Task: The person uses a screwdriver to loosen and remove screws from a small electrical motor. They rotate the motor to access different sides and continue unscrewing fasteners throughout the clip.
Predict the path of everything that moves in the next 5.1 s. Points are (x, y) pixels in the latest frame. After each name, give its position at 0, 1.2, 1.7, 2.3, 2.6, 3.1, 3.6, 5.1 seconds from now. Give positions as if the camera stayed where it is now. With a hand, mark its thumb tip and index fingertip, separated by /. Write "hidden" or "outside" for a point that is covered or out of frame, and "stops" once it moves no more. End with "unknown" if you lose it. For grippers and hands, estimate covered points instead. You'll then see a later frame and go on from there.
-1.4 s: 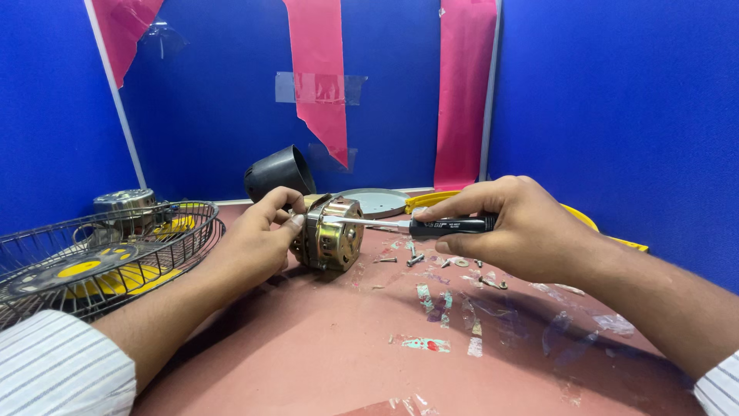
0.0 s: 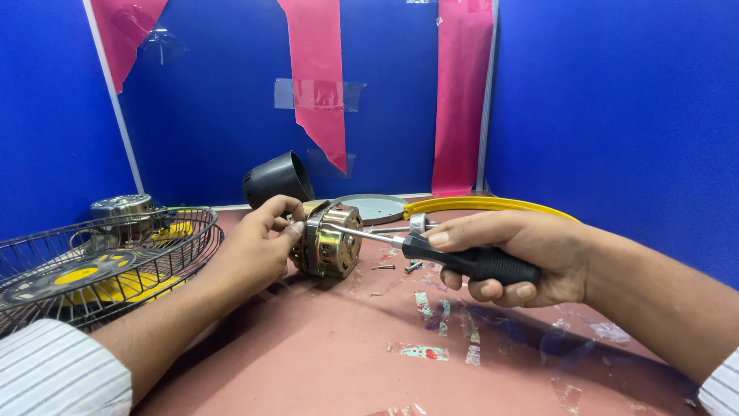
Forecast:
black-handled flathead screwdriver: (421, 248) (410, 239) (412, 230) (410, 234) stops
right hand: (440, 229)/(429, 243) (436, 262)/(425, 232) (429, 250)/(437, 218) (422, 252)/(429, 219) (422, 256)/(429, 222) (424, 254)/(429, 220) (423, 254)/(428, 221) (424, 254)/(431, 228)

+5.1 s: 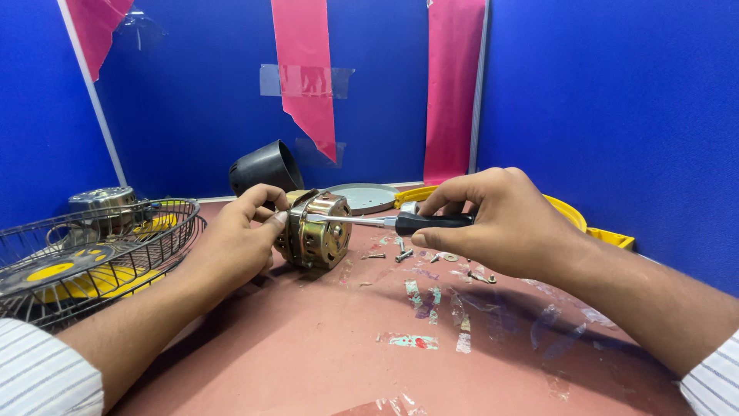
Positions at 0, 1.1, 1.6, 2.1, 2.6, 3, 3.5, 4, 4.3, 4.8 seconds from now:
black-handled flathead screwdriver: (402, 223) (406, 239) (405, 237) (406, 222) stops
right hand: (416, 241)/(423, 214) (414, 232)/(429, 250) (431, 272)/(423, 240) (419, 238)/(426, 211) (423, 227)/(433, 233) (418, 233)/(426, 218) (418, 234)/(423, 218) stops

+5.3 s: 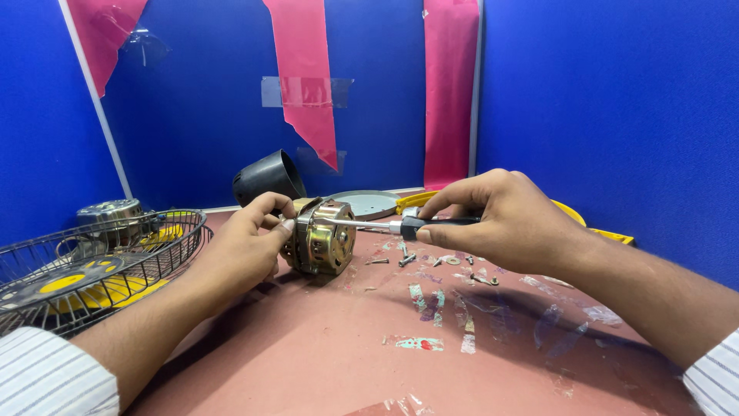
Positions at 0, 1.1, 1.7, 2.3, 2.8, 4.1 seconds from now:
right hand: (418, 237)/(422, 221) (424, 250)/(427, 231) (426, 251)/(426, 213) (418, 229)/(425, 222) (433, 248)/(433, 219) (427, 231)/(430, 203)

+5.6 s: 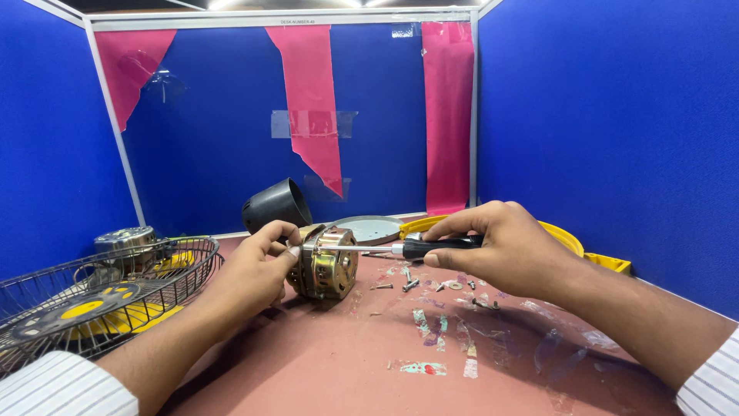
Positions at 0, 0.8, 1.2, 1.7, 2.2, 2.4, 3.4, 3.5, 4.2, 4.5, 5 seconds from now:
right hand: (425, 260)/(427, 236) (425, 271)/(428, 244) (424, 270)/(426, 248) (433, 265)/(431, 248) (437, 263)/(426, 239) (430, 264)/(431, 246) (429, 255)/(430, 251) (430, 254)/(431, 250) (432, 274)/(434, 253) (432, 254)/(426, 228) (425, 256)/(424, 264)

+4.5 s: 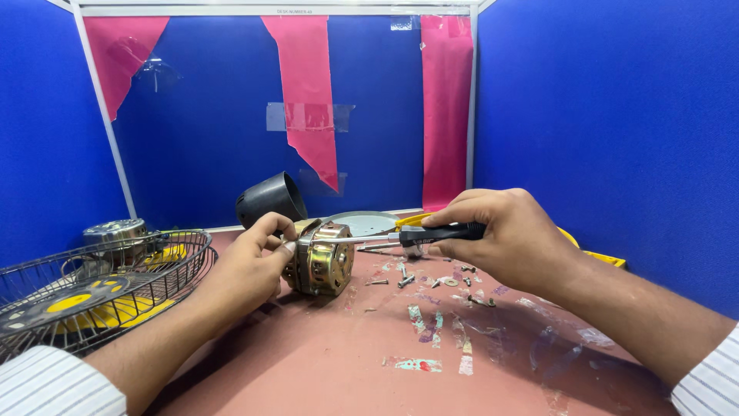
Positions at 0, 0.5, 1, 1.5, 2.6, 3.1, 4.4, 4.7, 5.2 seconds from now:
black-handled flathead screwdriver: (406, 236) (406, 254) (407, 244) (410, 255) (407, 241) (406, 246) (406, 237) (406, 254) (403, 249)
right hand: (431, 248)/(424, 222) (423, 249)/(422, 258) (426, 257)/(439, 228) (419, 267)/(437, 265) (443, 260)/(428, 228) (435, 260)/(432, 237) (428, 248)/(422, 219) (422, 258)/(426, 255) (425, 266)/(434, 249)

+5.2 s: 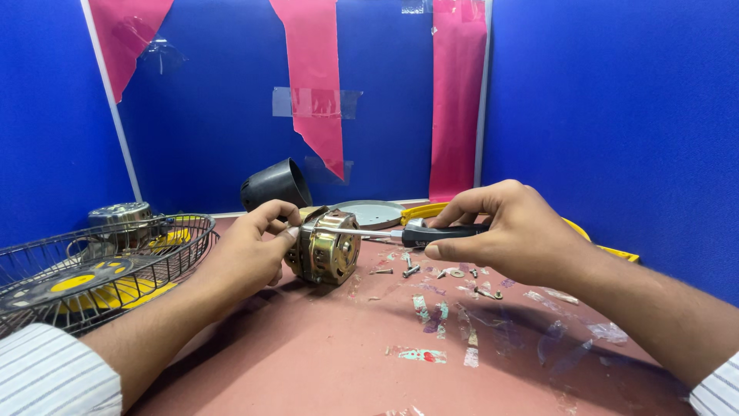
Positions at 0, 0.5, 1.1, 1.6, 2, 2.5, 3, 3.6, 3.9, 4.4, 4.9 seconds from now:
brass-coloured electric motor: (324, 246) (323, 246) (326, 246) (328, 249) (306, 253) (310, 246) (307, 248) (300, 267) stops
black-handled flathead screwdriver: (409, 235) (412, 244) (415, 224) (434, 186) (432, 188) (429, 189) (420, 205) (418, 210) (417, 211) (419, 209) (448, 171)
left hand: (299, 232)/(301, 228) (297, 230)/(299, 228) (289, 223)/(293, 218) (343, 238)/(293, 190) (318, 269)/(282, 214) (333, 268)/(288, 215) (338, 276)/(268, 215) (335, 242)/(267, 220) (341, 242)/(295, 233) (331, 244)/(311, 240) (327, 250)/(306, 234)
right hand: (431, 252)/(441, 236) (428, 244)/(432, 251) (435, 241)/(440, 231) (452, 198)/(447, 197) (446, 200)/(445, 196) (444, 204)/(443, 198) (437, 222)/(444, 210) (435, 227)/(441, 215) (432, 228)/(440, 217) (436, 225)/(443, 212) (458, 183)/(458, 197)

